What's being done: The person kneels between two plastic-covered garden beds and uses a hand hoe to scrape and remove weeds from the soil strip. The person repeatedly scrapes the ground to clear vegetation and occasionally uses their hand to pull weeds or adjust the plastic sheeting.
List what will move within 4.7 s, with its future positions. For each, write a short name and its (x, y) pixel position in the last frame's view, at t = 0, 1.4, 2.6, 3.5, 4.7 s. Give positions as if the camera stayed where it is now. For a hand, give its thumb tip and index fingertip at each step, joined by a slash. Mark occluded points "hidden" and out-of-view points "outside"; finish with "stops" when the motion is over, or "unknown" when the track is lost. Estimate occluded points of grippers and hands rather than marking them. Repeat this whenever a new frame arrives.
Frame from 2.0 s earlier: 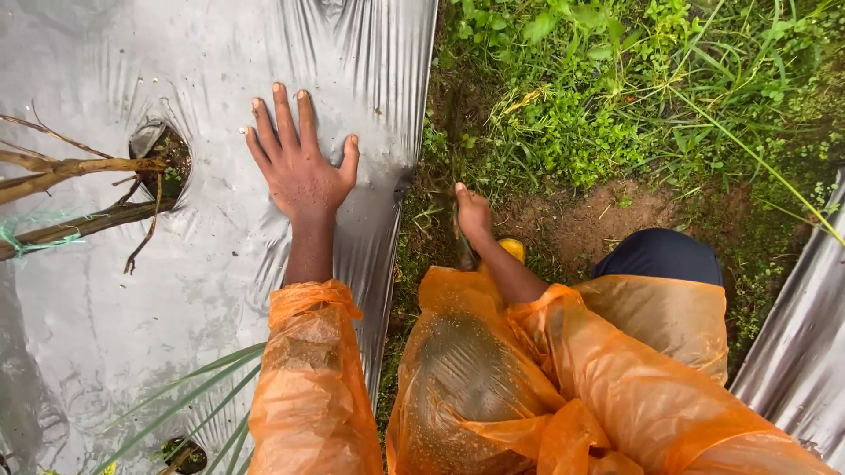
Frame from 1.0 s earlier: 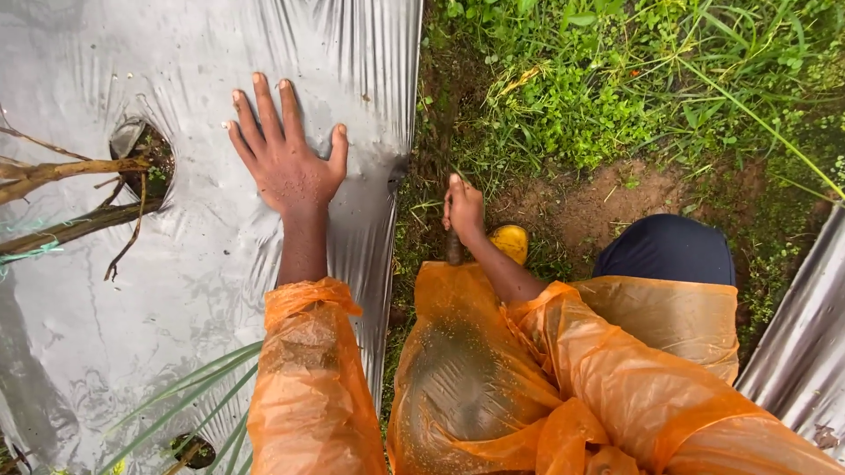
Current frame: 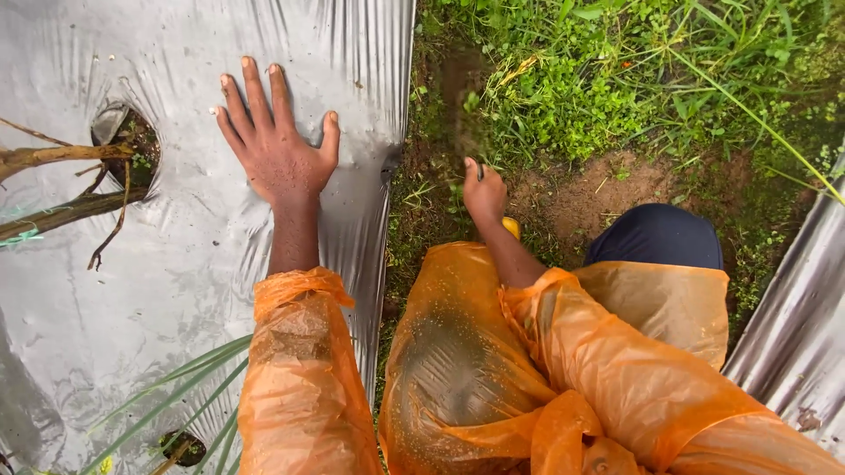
cleaver-like hand hoe with dark handle: (469, 139) (456, 91) (455, 81) (475, 114) (486, 108)
right hand: (470, 160)/(470, 184) (463, 105)/(457, 133) (461, 97)/(466, 118) (476, 135)/(467, 164) (486, 126)/(481, 146)

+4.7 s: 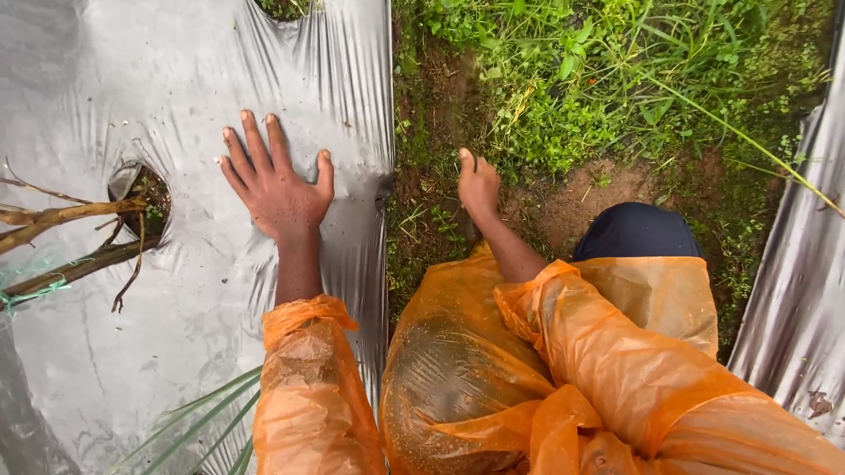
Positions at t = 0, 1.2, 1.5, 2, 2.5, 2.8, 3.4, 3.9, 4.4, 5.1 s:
cleaver-like hand hoe with dark handle: (469, 135) (445, 138) (484, 149) (486, 158) (449, 184) (472, 183) (461, 187) (468, 182) (478, 179) (470, 156)
right hand: (470, 150)/(468, 170) (455, 154)/(462, 182) (492, 164)/(493, 191) (498, 174)/(504, 196) (462, 199)/(466, 218) (480, 204)/(489, 226) (471, 211)/(473, 230) (481, 204)/(485, 221) (491, 202)/(495, 219) (487, 174)/(502, 179)

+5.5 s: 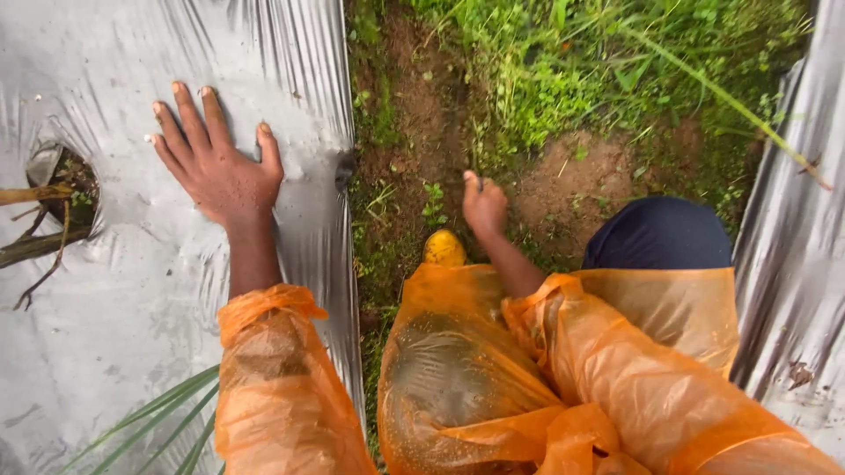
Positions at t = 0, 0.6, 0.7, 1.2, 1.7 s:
cleaver-like hand hoe with dark handle: (473, 152) outside outside (727, 55) (715, 48)
right hand: (470, 173)/(473, 198) (530, 44)/(532, 47) (580, 29)/(581, 21) (697, 108)/(737, 88) (699, 98)/(725, 77)

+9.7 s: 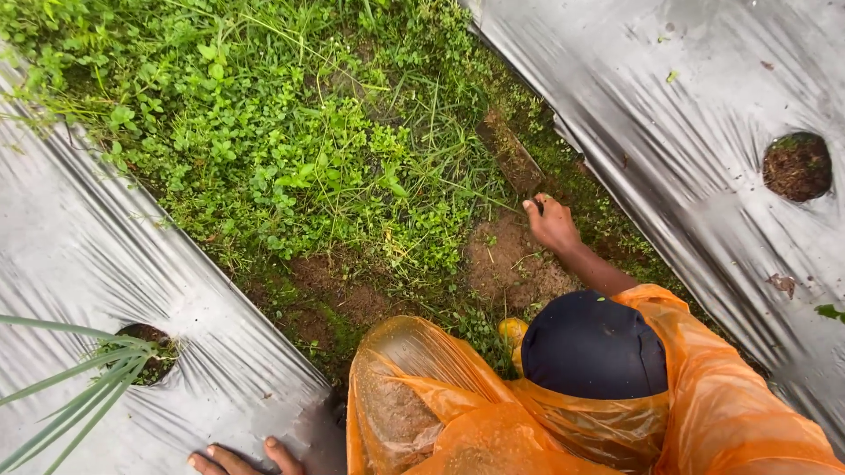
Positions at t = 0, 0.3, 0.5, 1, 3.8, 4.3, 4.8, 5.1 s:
cleaver-like hand hoe with dark handle: (522, 175) (512, 171) (518, 202) (516, 207) (444, 201) (462, 166) (437, 152) (443, 142)
right hand: (526, 204)/(532, 206) (511, 198)/(517, 201) (521, 231)/(520, 242) (514, 238)/(517, 248) (458, 234)/(469, 241) (476, 191)/(482, 182) (450, 183)/(461, 190) (444, 178)/(452, 184)

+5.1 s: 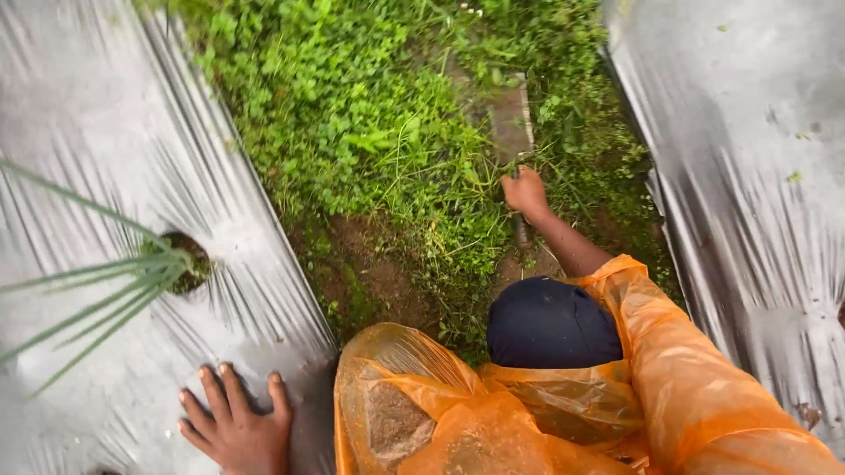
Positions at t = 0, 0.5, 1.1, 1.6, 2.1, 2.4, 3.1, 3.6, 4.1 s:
cleaver-like hand hoe with dark handle: (515, 142) (501, 138) (498, 151) (600, 122) (587, 98) (566, 117) (533, 133) (482, 155) (492, 133)
right hand: (503, 179)/(509, 187) (496, 179)/(497, 183) (493, 193)/(501, 199) (582, 155)/(587, 153) (569, 136)/(567, 141) (556, 147)/(557, 152) (529, 161)/(522, 169) (492, 178)/(488, 189) (499, 157)/(488, 169)

